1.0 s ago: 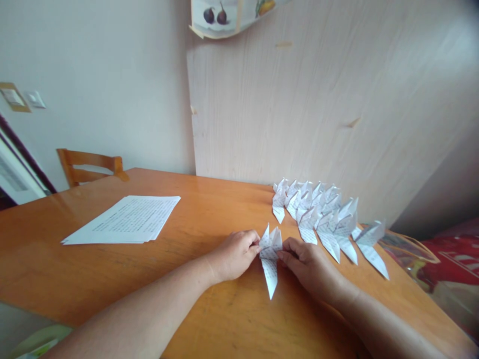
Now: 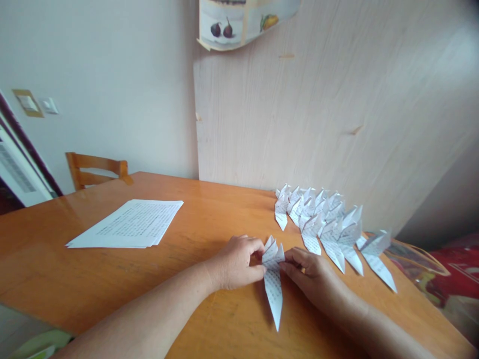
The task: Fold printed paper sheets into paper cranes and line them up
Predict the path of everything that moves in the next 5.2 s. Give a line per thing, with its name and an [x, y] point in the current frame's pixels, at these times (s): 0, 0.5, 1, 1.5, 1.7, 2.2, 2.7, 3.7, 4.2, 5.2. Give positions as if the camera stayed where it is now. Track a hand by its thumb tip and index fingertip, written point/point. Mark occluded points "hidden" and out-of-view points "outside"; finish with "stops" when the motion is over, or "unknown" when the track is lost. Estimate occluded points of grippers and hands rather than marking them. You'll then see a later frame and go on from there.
left hand: [264, 269]/[264, 263] [269, 282]/[266, 264] [267, 263]/[258, 274] [268, 263]/[264, 277] [268, 262]/[264, 276] [269, 272]/[265, 267] [261, 264]/[272, 258] [274, 262]/[265, 246] [270, 250]/[272, 247] [271, 253]/[272, 253]
right hand: [283, 264]/[282, 271] [282, 266]/[279, 266] [285, 267]/[287, 275] [283, 264]/[288, 273] [283, 263]/[289, 272] [283, 263]/[283, 264] [293, 260]/[289, 256] [294, 250]/[293, 253] [287, 251]/[284, 253] [276, 244]/[274, 243]

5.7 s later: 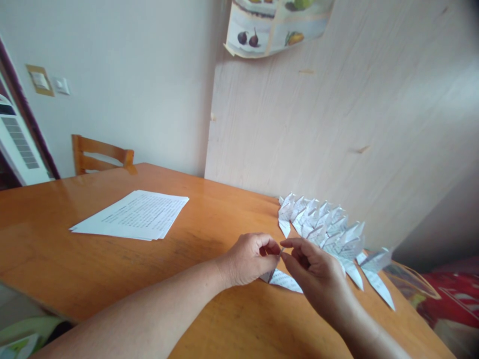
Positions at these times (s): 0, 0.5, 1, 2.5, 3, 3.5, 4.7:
left hand: [281, 258]/[281, 260] [283, 259]/[282, 261] [281, 258]/[281, 260] [278, 255]/[278, 256] [279, 254]/[279, 257] [274, 249]/[279, 251] [269, 269]/[274, 262]
right hand: [285, 256]/[281, 251] [286, 256]/[281, 251] [288, 256]/[284, 256] [286, 266]/[276, 256] [300, 252]/[290, 245] [282, 260]/[281, 268] [289, 271]/[280, 265]

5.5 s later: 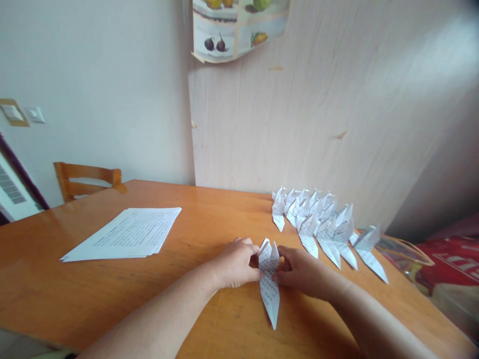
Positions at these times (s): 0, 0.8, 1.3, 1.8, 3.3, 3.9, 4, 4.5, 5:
printed paper crane: [269, 275] [269, 273] [271, 274] [270, 275] [269, 275] [269, 274] [269, 273] [270, 262] [286, 233]
right hand: [279, 280]/[274, 268] [293, 266]/[284, 257] [280, 265]/[285, 268] [276, 260]/[278, 261] [282, 245]/[278, 250] [292, 239]/[288, 239] [302, 229]/[298, 230] [368, 215]/[366, 217] [368, 211]/[368, 215]

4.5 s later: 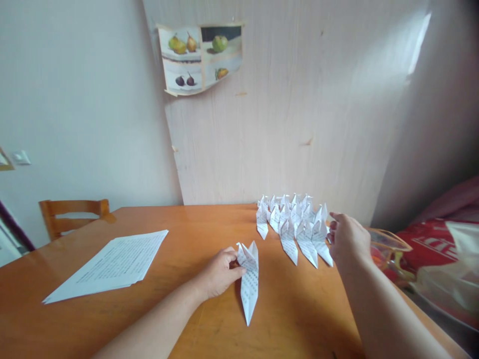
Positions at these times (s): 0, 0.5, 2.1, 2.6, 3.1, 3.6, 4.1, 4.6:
printed paper crane: [249, 273] [265, 242] [275, 240] [274, 240] [274, 240] [275, 242] [274, 242] [266, 260]
left hand: [248, 272]/[252, 270] [263, 241]/[267, 237] [271, 241]/[270, 239] unknown
right hand: [332, 215]/[332, 216] [332, 211]/[333, 215] [327, 211]/[329, 215] [326, 211]/[328, 215] [324, 211]/[327, 216] [319, 212]/[322, 215] [317, 211]/[318, 215] [269, 238]/[267, 233]

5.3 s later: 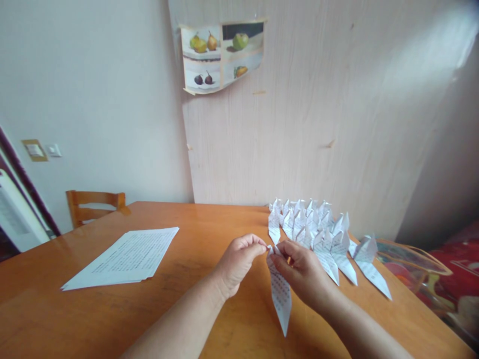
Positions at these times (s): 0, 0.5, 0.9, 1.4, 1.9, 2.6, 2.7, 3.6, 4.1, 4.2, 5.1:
printed paper crane: [278, 279] [279, 281] [280, 281] [280, 282] [280, 283] [278, 283] [278, 283] [277, 286] [266, 288] stops
left hand: [265, 248]/[267, 253] [265, 249]/[263, 256] [262, 245]/[264, 247] [266, 250]/[268, 250] [264, 248]/[268, 249] [266, 249]/[269, 250] [266, 249]/[269, 250] [268, 248]/[267, 255] [268, 249]/[266, 255] [263, 245]/[263, 251] [269, 257]/[270, 254]
right hand: [275, 257]/[280, 267] [274, 258]/[275, 266] [274, 258]/[277, 267] [274, 257]/[282, 268] [274, 258]/[280, 268] [275, 258]/[281, 268] [276, 258]/[280, 268] [275, 260]/[280, 270] [278, 255]/[274, 254] [279, 253]/[276, 253] [272, 257]/[275, 265]

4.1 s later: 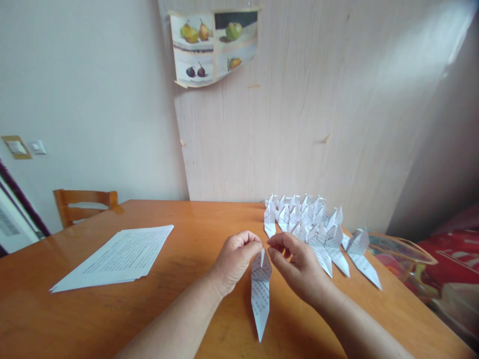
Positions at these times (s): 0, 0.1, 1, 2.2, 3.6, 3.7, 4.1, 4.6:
left hand: [263, 245]/[261, 251] [258, 241]/[257, 247] [264, 253]/[265, 249] [266, 253]/[267, 257] [263, 254]/[271, 260] [265, 255]/[272, 261] [264, 255]/[269, 262] [268, 268]/[263, 260]
right hand: [273, 251]/[269, 249] [274, 249]/[271, 249] [266, 252]/[270, 260] [269, 251]/[270, 264] [270, 252]/[272, 265] [271, 253]/[273, 265] [270, 253]/[272, 263] [284, 244]/[277, 248]

